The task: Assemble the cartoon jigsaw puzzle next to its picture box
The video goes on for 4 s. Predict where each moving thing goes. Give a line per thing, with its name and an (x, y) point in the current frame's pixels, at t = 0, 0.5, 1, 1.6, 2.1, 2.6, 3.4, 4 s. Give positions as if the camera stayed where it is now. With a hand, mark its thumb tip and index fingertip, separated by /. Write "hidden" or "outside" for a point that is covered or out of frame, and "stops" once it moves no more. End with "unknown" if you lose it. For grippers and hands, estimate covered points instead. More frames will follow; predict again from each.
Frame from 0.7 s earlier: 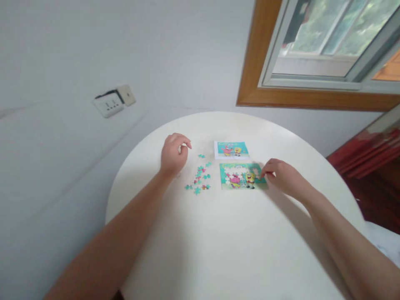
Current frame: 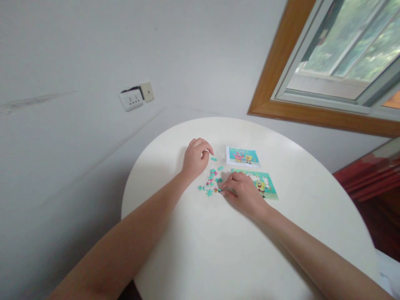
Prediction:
pink and green jigsaw piece: (217, 190) (218, 194) (218, 196) (217, 193) (218, 187) (237, 170) (264, 172) (253, 173)
left hand: (204, 152)/(212, 155) (206, 154)/(214, 157) (211, 158)/(220, 161) (213, 160)/(222, 164) (219, 162)/(226, 166) (239, 172)/(235, 179) (238, 181)/(243, 183) (240, 192)/(248, 188)
right hand: (224, 191)/(221, 190) (224, 195)/(221, 191) (226, 196)/(222, 195) (224, 194)/(218, 194) (228, 190)/(222, 189) (244, 170)/(240, 170) (267, 172)/(269, 179) (256, 175)/(257, 180)

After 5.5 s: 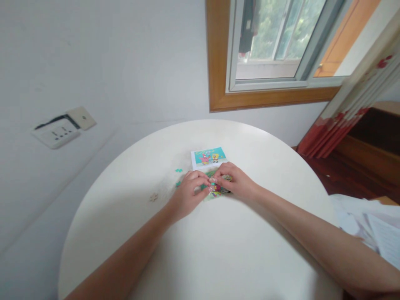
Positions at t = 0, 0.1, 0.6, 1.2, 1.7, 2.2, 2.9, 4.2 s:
pink and green jigsaw piece: (212, 181) (213, 181) (219, 174) (223, 172) (220, 177) hidden hidden hidden
left hand: (212, 188)/(211, 189) (212, 188)/(214, 188) (213, 195)/(219, 190) (212, 196)/(219, 189) (212, 195)/(220, 187) (194, 174)/(198, 168) (167, 188)/(171, 185) (159, 201)/(167, 193)
right hand: (213, 180)/(215, 184) (215, 178)/(217, 183) (217, 175)/(222, 178) (223, 172)/(222, 173) (224, 179)/(221, 179) (223, 180)/(221, 180) (224, 180)/(221, 180) (183, 208)/(176, 207)

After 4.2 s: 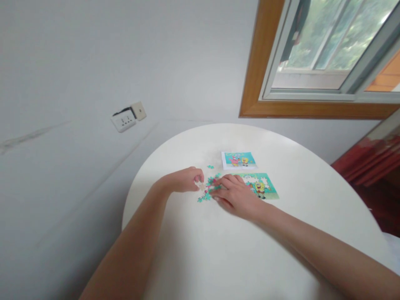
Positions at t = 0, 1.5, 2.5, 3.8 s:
pink and teal jigsaw piece: hidden (215, 179) (239, 164) (242, 181)
left hand: (195, 188)/(201, 184) (196, 185)/(202, 184) (220, 182)/(225, 180) (235, 193)/(240, 187)
right hand: (218, 199)/(211, 197) (218, 182)/(214, 181) (242, 166)/(238, 165) (244, 181)/(246, 183)

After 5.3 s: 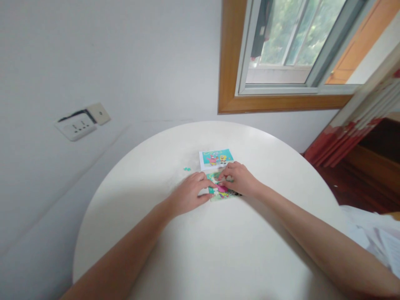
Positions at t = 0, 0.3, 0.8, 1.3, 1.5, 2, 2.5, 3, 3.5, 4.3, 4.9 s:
teal jigsaw piece with pink marks: hidden hidden (184, 190) (184, 190) (184, 190) (185, 188) (213, 171) (228, 173) (225, 174) (212, 176) (212, 178)
left hand: (211, 195)/(217, 188) (198, 176)/(201, 171) (185, 174)/(187, 172) (179, 191)/(179, 186) (176, 194)/(179, 189) (177, 194)/(179, 189) (175, 194)/(179, 187) (204, 185)/(212, 184) (209, 190)/(217, 184) (206, 187)/(211, 185) (208, 190)/(211, 187)
right hand: (223, 183)/(220, 180) (222, 182)/(220, 183) (222, 186)/(221, 183) (212, 186)/(208, 188) (197, 189)/(190, 189) (188, 189)/(186, 186) (215, 174)/(214, 173) (230, 173)/(227, 175) (229, 175)/(222, 174) (218, 176)/(215, 178) (218, 179)/(211, 180)

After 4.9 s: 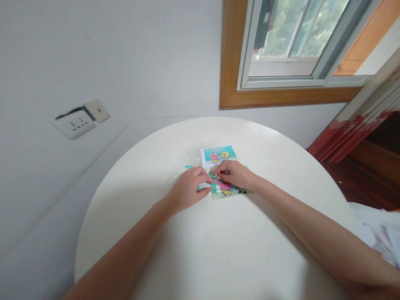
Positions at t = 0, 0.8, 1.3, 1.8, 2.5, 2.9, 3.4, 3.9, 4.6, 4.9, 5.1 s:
teal jigsaw piece with pink marks: (214, 176) (220, 171) (220, 170) (222, 169) (216, 183) (216, 179) (227, 167) (224, 169) (222, 171) (224, 171) (226, 169)
right hand: (220, 177)/(212, 178) (222, 174)/(218, 174) (224, 173)/(221, 173) (224, 170)/(221, 169) (223, 185)/(218, 186) (222, 182)/(218, 182) (229, 170)/(225, 170) (231, 168)/(221, 168) (226, 174)/(220, 172) (226, 173)/(223, 173) (228, 172)/(224, 171)

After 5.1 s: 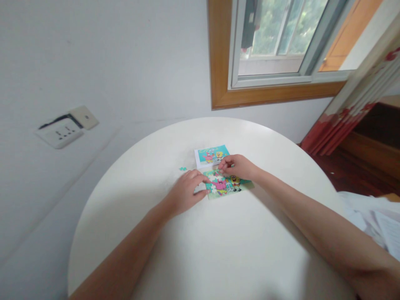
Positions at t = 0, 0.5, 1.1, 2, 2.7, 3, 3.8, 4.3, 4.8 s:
teal jigsaw piece with pink marks: (221, 169) (218, 171) (215, 174) (218, 170) (209, 174) stops
left hand: (207, 190)/(209, 184) (206, 190)/(209, 184) (207, 190)/(209, 184) (206, 183)/(208, 179) (207, 173)/(208, 175) (210, 173)/(209, 177) (213, 173)/(208, 173) (212, 176)/(207, 173) (209, 173)/(207, 173)
right hand: (223, 172)/(219, 171) (220, 174)/(218, 173) (218, 175)/(216, 176) (218, 173)/(219, 171) (212, 177)/(212, 173) (221, 169)/(219, 169) (227, 184)/(223, 189) (229, 184)/(222, 188) (227, 177)/(218, 178)

